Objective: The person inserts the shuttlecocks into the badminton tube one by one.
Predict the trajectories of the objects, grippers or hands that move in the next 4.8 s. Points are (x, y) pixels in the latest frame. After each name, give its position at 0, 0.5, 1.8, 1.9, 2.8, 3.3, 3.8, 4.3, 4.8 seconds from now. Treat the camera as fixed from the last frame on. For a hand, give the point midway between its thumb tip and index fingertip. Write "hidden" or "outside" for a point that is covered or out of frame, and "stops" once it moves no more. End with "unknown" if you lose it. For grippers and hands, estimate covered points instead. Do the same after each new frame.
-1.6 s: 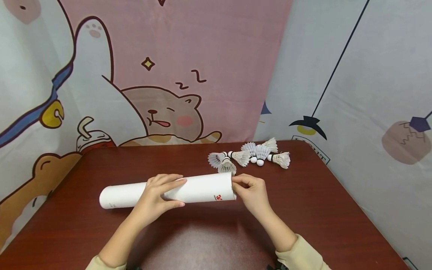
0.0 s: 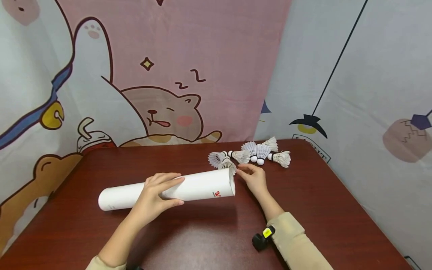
white feather shuttlecock: (227, 164) (227, 165) (240, 160) (241, 160) (247, 172) (237, 176) (232, 180) (230, 182) hidden
right hand: (242, 169) (240, 168) (257, 161) (258, 160) (263, 163) (250, 167) (240, 171) (233, 175) (233, 171)

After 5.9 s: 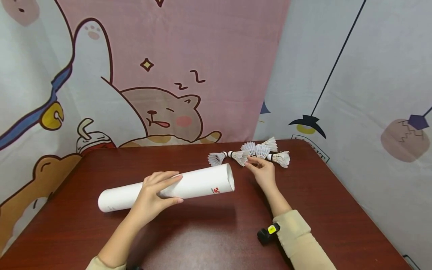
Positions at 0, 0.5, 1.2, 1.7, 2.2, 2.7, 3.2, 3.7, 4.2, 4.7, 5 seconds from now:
white feather shuttlecock: (238, 157) (238, 157) (238, 156) (237, 159) (240, 160) (240, 151) (247, 156) (240, 165) (233, 172) (231, 173) (229, 173)
right hand: (251, 162) (247, 163) (246, 162) (252, 162) (256, 164) (258, 157) (267, 163) (259, 171) (244, 184) (239, 186) (237, 186)

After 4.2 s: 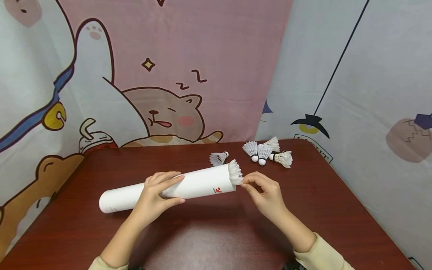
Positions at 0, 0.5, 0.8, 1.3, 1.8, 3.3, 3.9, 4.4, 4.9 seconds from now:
white feather shuttlecock: (282, 158) (282, 158) (282, 158) (282, 158) (282, 158) (282, 158) (283, 160) (280, 155) (271, 149)
right hand: (246, 185) (241, 187) (239, 187) (240, 191) (252, 175) (293, 161) (295, 162) (294, 159) (285, 154)

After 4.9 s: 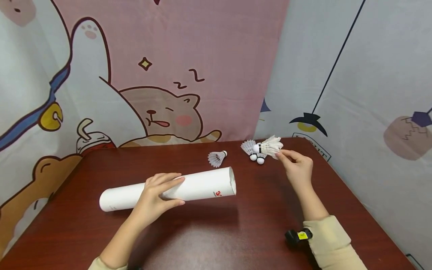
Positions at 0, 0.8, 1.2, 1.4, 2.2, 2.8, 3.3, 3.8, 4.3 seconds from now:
white feather shuttlecock: (269, 148) (251, 162) (239, 170) (236, 173) (235, 178) hidden hidden hidden hidden
right hand: (283, 153) (269, 170) (256, 178) (250, 183) (241, 190) (239, 192) (246, 179) (261, 168) (275, 159)

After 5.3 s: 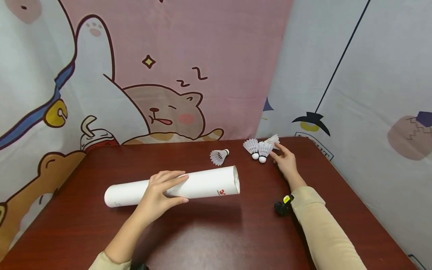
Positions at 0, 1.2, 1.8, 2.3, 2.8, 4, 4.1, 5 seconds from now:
white plastic shuttlecock: (265, 151) (262, 159) (264, 162) (260, 154) (257, 156) (239, 175) (238, 175) hidden
right hand: (278, 148) (275, 161) (277, 165) (276, 158) (275, 162) (246, 183) (245, 184) (241, 189)

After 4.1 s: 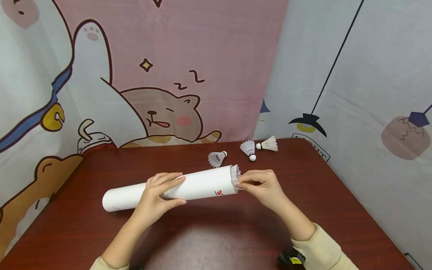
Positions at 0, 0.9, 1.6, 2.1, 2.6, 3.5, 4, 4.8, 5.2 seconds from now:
right hand: (242, 186) (239, 190) (246, 177) (267, 165) (283, 154) (281, 148) (283, 151) (285, 155) (281, 156)

